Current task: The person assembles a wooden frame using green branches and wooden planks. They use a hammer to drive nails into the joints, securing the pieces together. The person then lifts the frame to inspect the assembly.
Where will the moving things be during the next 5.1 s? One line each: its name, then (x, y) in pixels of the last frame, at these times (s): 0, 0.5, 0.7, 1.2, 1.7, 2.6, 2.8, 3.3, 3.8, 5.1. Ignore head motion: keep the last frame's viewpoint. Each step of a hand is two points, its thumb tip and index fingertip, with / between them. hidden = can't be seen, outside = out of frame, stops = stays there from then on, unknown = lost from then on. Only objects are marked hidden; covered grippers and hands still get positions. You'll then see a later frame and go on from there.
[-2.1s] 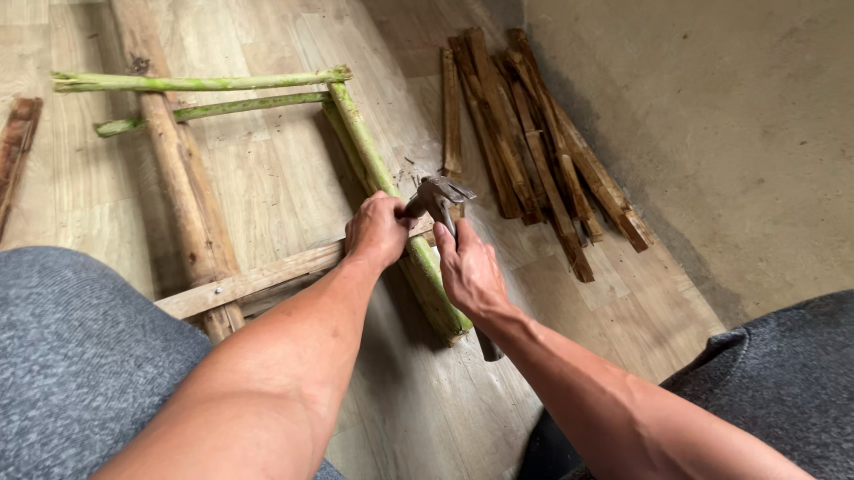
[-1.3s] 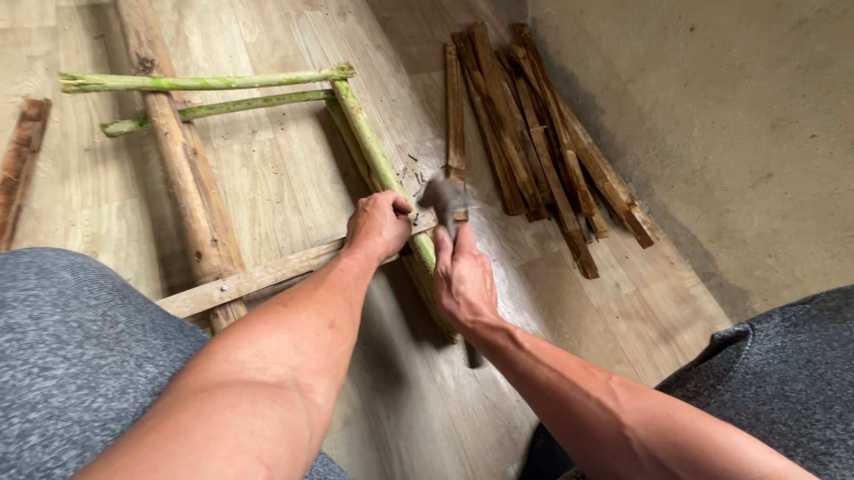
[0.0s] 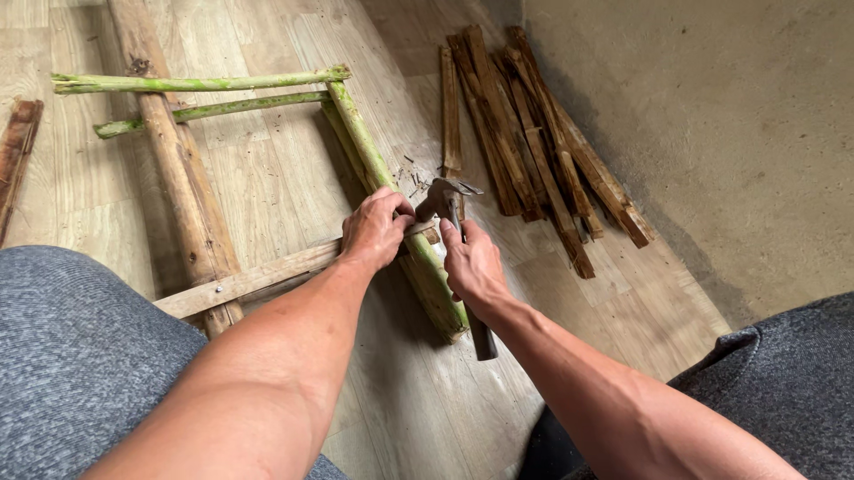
claw hammer: (458, 240) (462, 226) (451, 221) (487, 147) (426, 190) (440, 193) (442, 195) (461, 192) (472, 202) (476, 196)
left hand: (411, 220)/(411, 218) (398, 218)/(404, 203) (408, 186)/(405, 184) (441, 218)/(435, 229) (387, 234)/(386, 218) (398, 240)/(400, 215) (390, 238)/(403, 215) (401, 226)/(406, 212) (391, 169)/(396, 171) (398, 182)/(395, 184)
right hand: (444, 221)/(449, 243) (450, 208)/(451, 228) (435, 200)/(423, 203) (485, 99)/(476, 122) (389, 131)/(409, 159) (421, 161)/(431, 181) (429, 146)/(429, 163) (462, 124)/(472, 149) (455, 120)/(476, 146) (457, 195)/(461, 180)

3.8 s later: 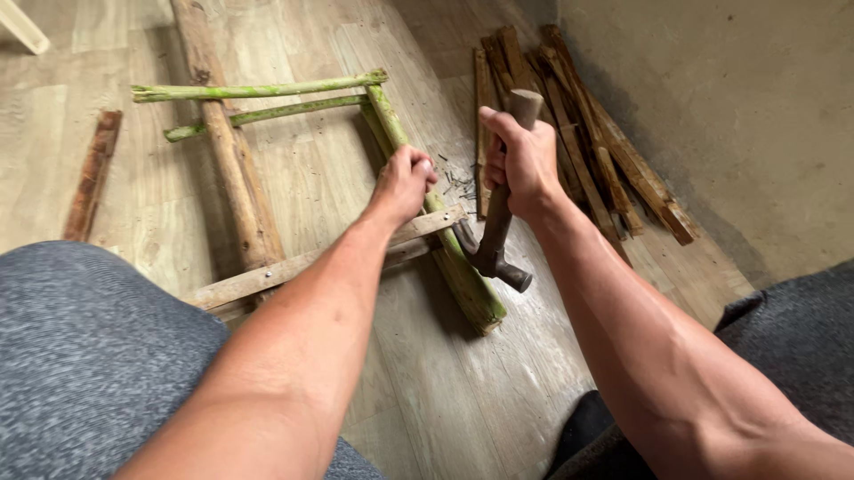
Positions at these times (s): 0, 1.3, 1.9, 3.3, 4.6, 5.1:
claw hammer: (504, 197) (508, 193) (496, 198) (571, 224) (562, 225) (485, 225)
small metal nail: hidden hidden hidden (519, 388) (536, 257) (435, 190)
left hand: (426, 167)/(431, 170) (433, 181)/(430, 183) (441, 203)/(438, 200) (519, 280)/(522, 281) (524, 270)/(526, 268) (433, 191)/(434, 187)
right hand: (488, 118)/(509, 143) (490, 192)/(494, 177) (477, 181)/(480, 194) (553, 208)/(555, 220) (546, 219)/(548, 220) (464, 217)/(466, 217)

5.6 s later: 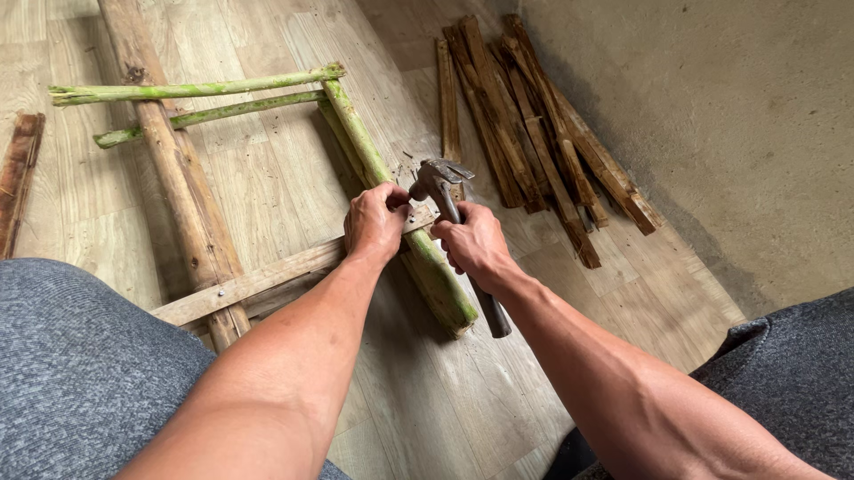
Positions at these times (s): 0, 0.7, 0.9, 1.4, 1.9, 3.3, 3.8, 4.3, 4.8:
claw hammer: (458, 229) (460, 227) (467, 205) (466, 198) (464, 196) (456, 225) (453, 221) (456, 230) (455, 209)
left hand: (407, 207)/(408, 198) (412, 211)/(397, 182) (412, 211)/(395, 179) (410, 211)/(397, 180) (408, 210)/(397, 182) (405, 213)/(397, 185) (406, 212)/(394, 186) (397, 220)/(395, 183) (403, 218)/(399, 175)
right hand: (435, 228)/(440, 231) (437, 197)/(446, 227) (448, 173)/(457, 207) (451, 171)/(450, 198) (445, 167)/(450, 196) (431, 196)/(438, 208) (427, 199)/(440, 209) (422, 196)/(437, 207) (433, 181)/(440, 197)

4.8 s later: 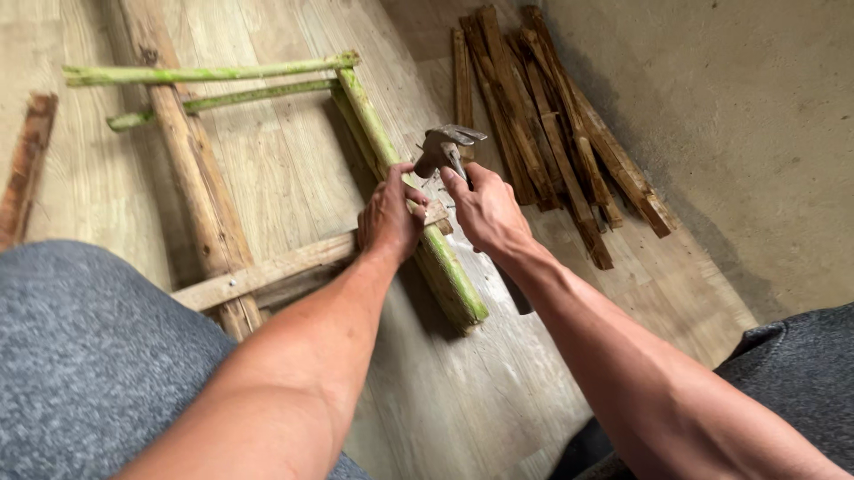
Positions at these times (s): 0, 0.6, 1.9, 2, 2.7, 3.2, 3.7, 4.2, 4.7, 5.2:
claw hammer: (468, 200) (472, 193) (467, 165) (466, 165) (470, 171) (483, 203) (458, 127) (479, 158) (428, 160) (455, 159)
left hand: (413, 208)/(411, 165) (410, 200)/(407, 162) (392, 193)/(393, 172) (390, 195)/(393, 171) (412, 202)/(408, 176) (411, 202)/(412, 179) (412, 159)/(408, 179) (405, 203)/(403, 208) (402, 218)/(403, 208) (407, 223)/(401, 206)
right hand: (449, 172)/(453, 188) (450, 164)/(457, 192) (444, 143)/(452, 175) (447, 145)/(452, 178) (450, 155)/(454, 179) (459, 189)/(466, 212) (482, 117)/(443, 110) (479, 86)/(485, 115) (394, 90)/(406, 120) (447, 77)/(453, 110)

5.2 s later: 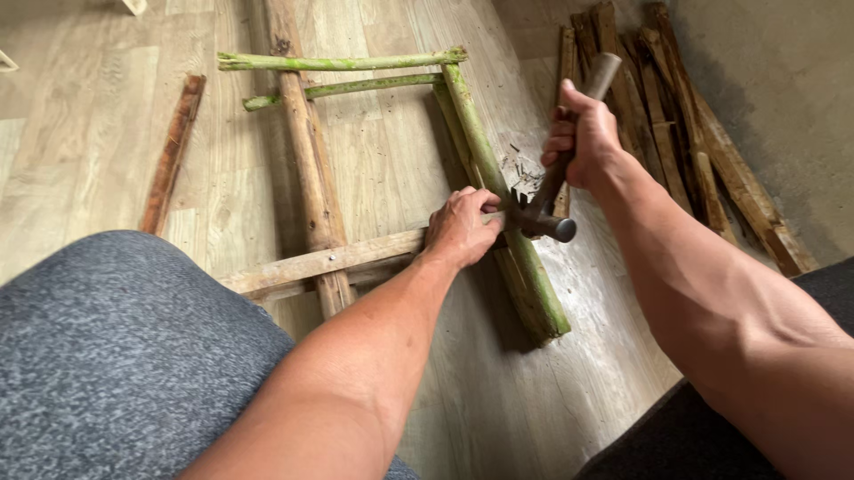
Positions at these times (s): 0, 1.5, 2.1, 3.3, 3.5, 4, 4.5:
claw hammer: (558, 163) (574, 172) (569, 194) (571, 180) (568, 190) (567, 178) (575, 154)
left hand: (499, 221)/(494, 204) (484, 181)/(483, 183) (501, 207)/(492, 213) stops
right hand: (562, 80)/(563, 113) (571, 176)/(562, 171) (561, 185)/(560, 207) (565, 171)/(560, 194) (557, 182)/(560, 202) (564, 168)/(556, 183) (568, 149)/(563, 166)

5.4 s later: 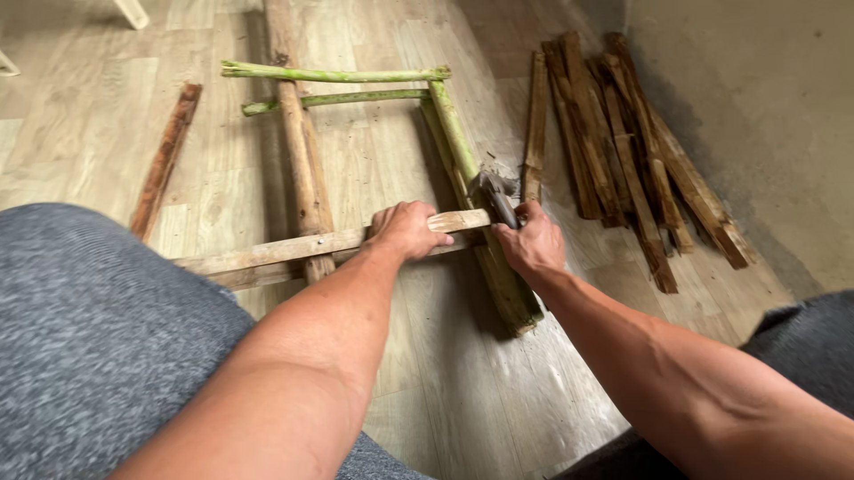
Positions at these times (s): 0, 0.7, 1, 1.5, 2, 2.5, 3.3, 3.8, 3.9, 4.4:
claw hammer: (508, 224) (561, 252) (561, 256) (546, 295) stops
frame of green branches and wooden planks: (380, 169) (372, 171) (377, 171) (365, 172) (364, 171) (367, 183) (367, 183) (367, 177) stops
left hand: (453, 243)/(434, 234) (461, 236)/(436, 232) (464, 234)/(437, 230) (451, 214)/(436, 221) (452, 217)/(438, 210) (427, 180)/(424, 188) (395, 210)/(401, 214) (404, 230)/(401, 228) (403, 230)/(401, 229) (402, 218)/(400, 216)
right hand: (495, 226)/(518, 211) (545, 251)/(571, 246) (546, 258)/(572, 252) (503, 214)/(502, 210) (504, 216)/(506, 214) (435, 175)/(429, 174) (493, 203)/(493, 202) (435, 225)/(438, 220) (428, 231)/(433, 227) (412, 193)/(416, 193)

